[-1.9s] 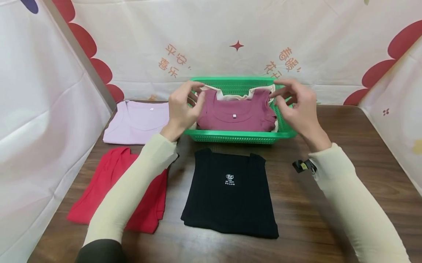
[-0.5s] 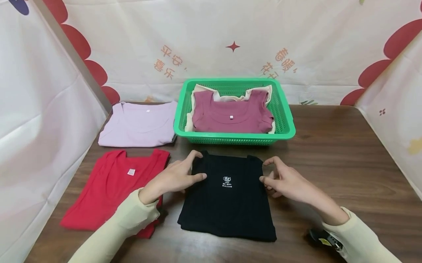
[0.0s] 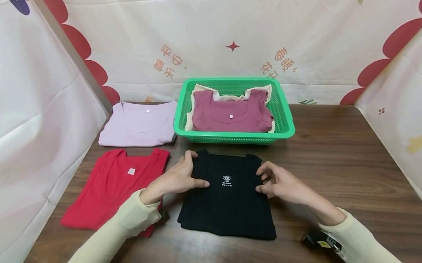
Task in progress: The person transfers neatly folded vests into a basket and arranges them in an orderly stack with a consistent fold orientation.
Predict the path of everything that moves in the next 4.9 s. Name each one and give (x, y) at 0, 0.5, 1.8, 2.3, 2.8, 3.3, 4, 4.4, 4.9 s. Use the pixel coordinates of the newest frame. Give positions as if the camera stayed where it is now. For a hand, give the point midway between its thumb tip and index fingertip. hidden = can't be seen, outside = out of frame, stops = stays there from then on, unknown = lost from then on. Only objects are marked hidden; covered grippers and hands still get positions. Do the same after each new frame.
folded black vest: (227, 194) (227, 194) (233, 193) (236, 189) (237, 176) (236, 164) (237, 138) (236, 122) (235, 108)
left hand: (209, 169) (214, 178) (217, 179) (216, 176) (215, 165) (214, 155) (216, 130) (215, 115) (215, 102)
right hand: (263, 182) (260, 185) (261, 181) (268, 179) (270, 168) (270, 157) (272, 131) (269, 114) (266, 100)

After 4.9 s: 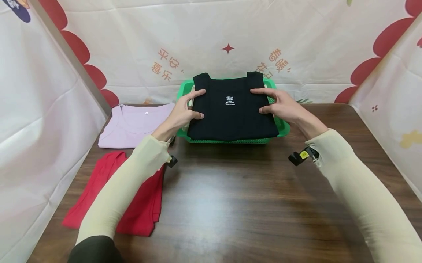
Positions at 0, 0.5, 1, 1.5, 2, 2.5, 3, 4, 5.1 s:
left hand: (212, 103) (211, 98) (212, 97) (213, 98) (213, 98) (213, 101) (212, 103) (214, 105) (216, 111)
right hand: (261, 100) (259, 95) (258, 95) (259, 95) (258, 98) (257, 99) (256, 101) (254, 106) (253, 110)

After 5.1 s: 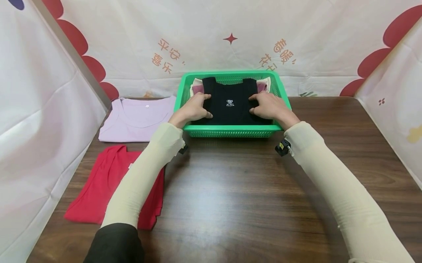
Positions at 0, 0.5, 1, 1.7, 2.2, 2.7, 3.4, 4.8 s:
folded red vest: (111, 179) (111, 179) (111, 179) (111, 179) (111, 179) (111, 179) (111, 179) (123, 188)
left hand: (218, 105) (219, 108) (221, 106) (223, 112) (217, 93) (207, 76) (173, 98) (107, 156)
right hand: (256, 104) (259, 101) (259, 103) (256, 107) (255, 97) (270, 79) (226, 119) (160, 178)

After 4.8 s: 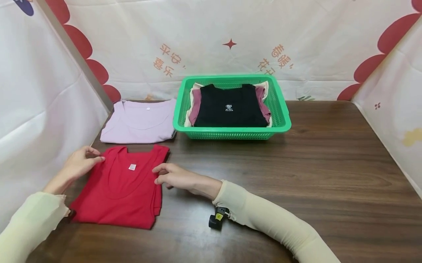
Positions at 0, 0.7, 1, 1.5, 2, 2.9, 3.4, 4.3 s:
folded red vest: (123, 187) (122, 187) (125, 182) (125, 182) (124, 178) (135, 147) (163, 136) (208, 116)
left hand: (109, 156) (114, 166) (117, 162) (118, 169) (114, 165) (119, 135) (146, 122) (189, 104)
right hand: (160, 178) (158, 180) (164, 172) (155, 183) (158, 175) (168, 143) (197, 131) (243, 104)

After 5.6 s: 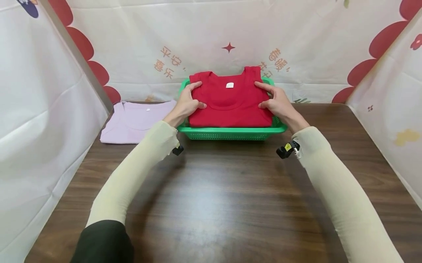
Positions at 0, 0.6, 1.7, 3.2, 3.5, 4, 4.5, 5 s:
left hand: (211, 92) (212, 93) (213, 96) (213, 98) (213, 98) (214, 99) stops
right hand: (263, 93) (262, 95) (259, 98) (257, 102) (258, 102) (257, 103) stops

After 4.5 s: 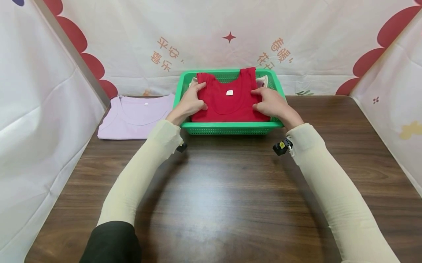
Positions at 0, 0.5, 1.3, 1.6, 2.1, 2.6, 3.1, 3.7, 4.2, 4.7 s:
left hand: (213, 94) (213, 96) (212, 99) (212, 100) (212, 98) (214, 95) (218, 101) (217, 97) (215, 86) (205, 81)
right hand: (258, 98) (257, 100) (256, 102) (256, 101) (257, 101) (257, 102) (254, 108) (253, 108) (254, 107) (259, 95)

